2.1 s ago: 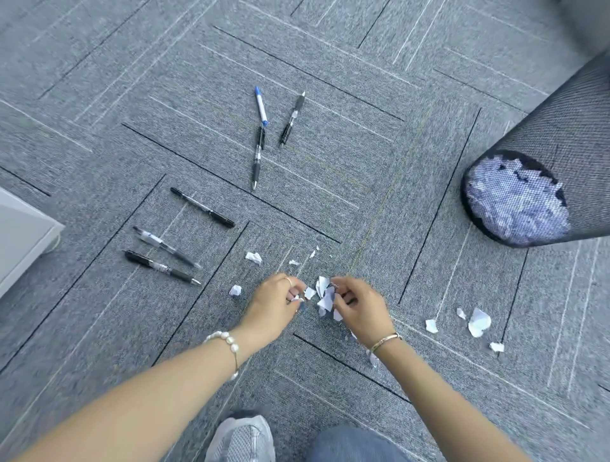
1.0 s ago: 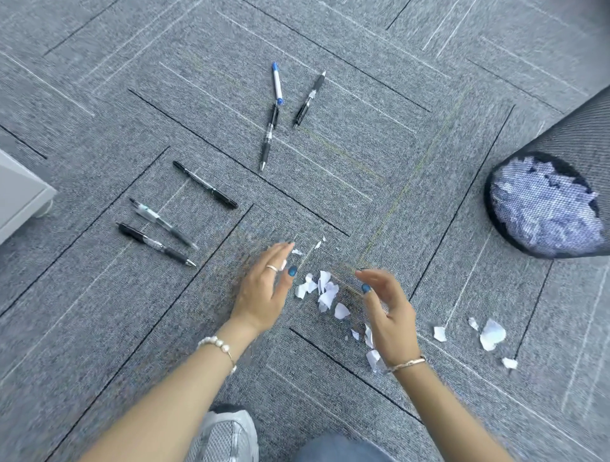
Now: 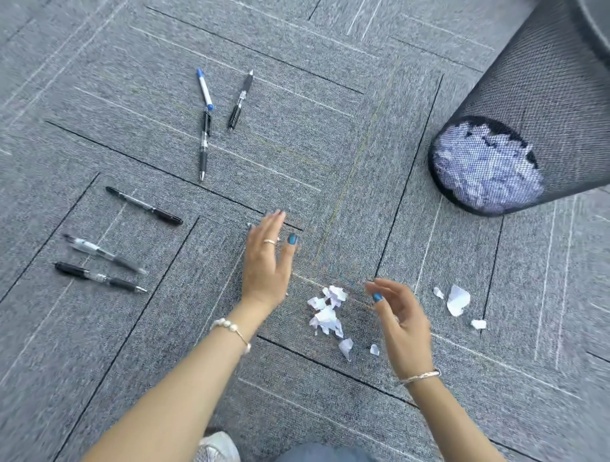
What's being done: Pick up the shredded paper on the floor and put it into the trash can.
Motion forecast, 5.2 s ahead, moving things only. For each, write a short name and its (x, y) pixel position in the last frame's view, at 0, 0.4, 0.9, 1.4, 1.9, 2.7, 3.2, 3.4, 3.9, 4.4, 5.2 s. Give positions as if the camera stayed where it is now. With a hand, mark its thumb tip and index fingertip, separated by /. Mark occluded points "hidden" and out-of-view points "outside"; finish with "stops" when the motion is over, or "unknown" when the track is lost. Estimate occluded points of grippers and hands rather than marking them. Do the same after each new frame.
white shredded paper scraps: (327, 312) (338, 326) (333, 313) (348, 340) (367, 309) (377, 329) (383, 334) (385, 328) (366, 293) (351, 220) (329, 239)
left hand: (294, 232)/(283, 211) (355, 279)/(359, 262) (283, 223)/(274, 204) (358, 291)/(366, 280) (375, 300)/(382, 288) (376, 289)/(380, 277) (412, 347)/(399, 299) (394, 336)/(389, 311) (371, 282)/(374, 283) (365, 208)/(366, 212) (342, 225)/(345, 228)
right hand: (373, 299)/(371, 284) (371, 305)/(367, 292) (377, 301)/(375, 289) (403, 305)/(403, 283) (429, 304)/(429, 278) (383, 322)/(379, 289) (424, 335)/(434, 300) (425, 329)/(434, 294) (413, 318)/(411, 300) (370, 304)/(368, 293) (353, 260)/(358, 241)

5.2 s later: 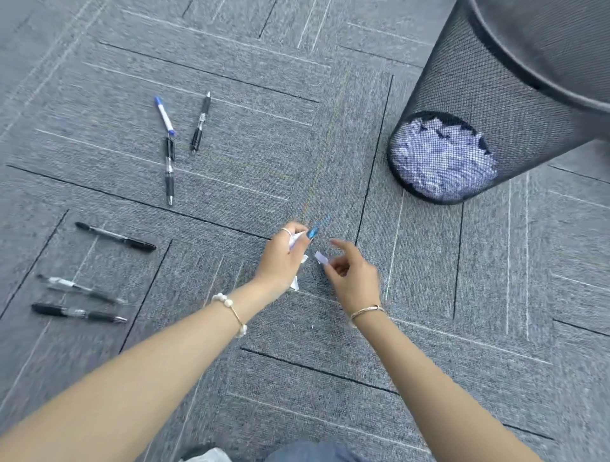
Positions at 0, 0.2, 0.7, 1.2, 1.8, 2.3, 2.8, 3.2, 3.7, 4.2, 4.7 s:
white shredded paper scraps: (296, 247) (291, 247) (288, 255) (300, 245) (341, 209) (338, 186) (394, 100) (466, 76) (465, 99) (442, 156) (442, 156)
small white paper scrap: (321, 258) (321, 255) (311, 332) (342, 290) (338, 282) (390, 206) outside outside hidden hidden hidden
left hand: (308, 231)/(311, 234) (300, 234)/(303, 236) (293, 241)/(295, 243) (309, 233)/(310, 234) (358, 185)/(360, 189) (377, 117)/(378, 125) outside outside outside outside outside
right hand: (324, 263)/(328, 244) (324, 258)/(326, 253) (308, 334)/(303, 319) (344, 291)/(348, 288) (346, 286)/(345, 293) (380, 225)/(392, 219) (552, 12)/outside outside (606, 42)/outside outside outside

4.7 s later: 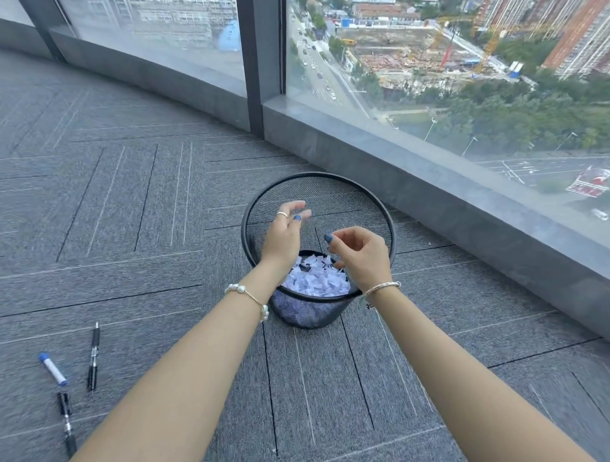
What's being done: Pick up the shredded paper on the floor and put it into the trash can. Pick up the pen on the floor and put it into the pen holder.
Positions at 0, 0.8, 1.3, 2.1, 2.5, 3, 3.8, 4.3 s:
left hand: (296, 216)/(308, 205) (320, 226)/(305, 208) (318, 223)/(310, 227) outside outside outside outside outside
right hand: (327, 236)/(330, 239) (327, 241)/(331, 238) (322, 243)/(328, 244) outside outside outside outside outside

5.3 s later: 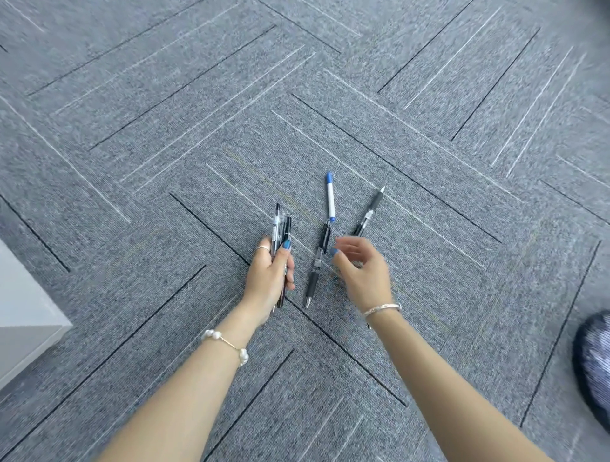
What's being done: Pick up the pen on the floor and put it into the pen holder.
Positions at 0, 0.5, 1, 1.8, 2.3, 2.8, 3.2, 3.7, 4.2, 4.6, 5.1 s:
bunch of three black and clear pens: (280, 248) (282, 247) (283, 247) (283, 246) (283, 246) (281, 245) (299, 258) (395, 263) hidden hidden hidden
blue and white pen: (331, 196) (332, 193) (328, 252) (326, 259) (326, 255) (348, 258) (372, 276) (526, 321) hidden hidden hidden
black click pen: (368, 214) (368, 214) (368, 214) (337, 262) (334, 253) (351, 249) (375, 266) (528, 292) hidden hidden hidden
black click pen: (318, 263) (318, 263) (318, 263) (318, 263) (319, 263) (344, 258) (365, 276) (520, 316) hidden hidden hidden
left hand: (286, 245)/(289, 243) (288, 246)/(293, 247) (288, 247)/(292, 250) (289, 246)/(291, 249) (287, 245)/(290, 246) (287, 245)/(291, 244) (309, 252)/(312, 250) (438, 268)/(431, 266) unknown
right hand: (333, 251)/(333, 241) (331, 198)/(338, 198) (319, 262)/(326, 267) (330, 279)/(338, 267) (311, 258)/(341, 246) (334, 256)/(332, 254) (352, 264)/(350, 253) (486, 276)/(475, 244) unknown

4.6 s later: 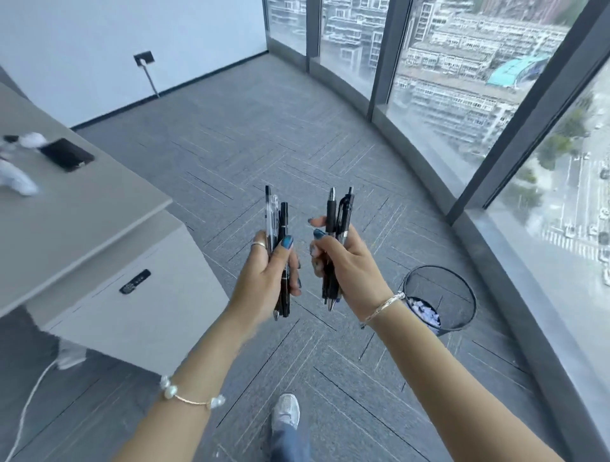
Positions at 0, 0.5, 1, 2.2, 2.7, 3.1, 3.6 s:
bunch of three black and clear pens: (277, 250) outside outside outside outside outside outside
blue and white pen: (336, 250) outside outside outside outside outside outside
black click pen: (340, 242) outside outside outside outside outside outside
black click pen: (330, 246) outside outside outside outside outside outside
left hand: (289, 238)/(290, 245) outside outside outside outside outside outside
right hand: (315, 236)/(308, 223) outside outside outside outside outside outside

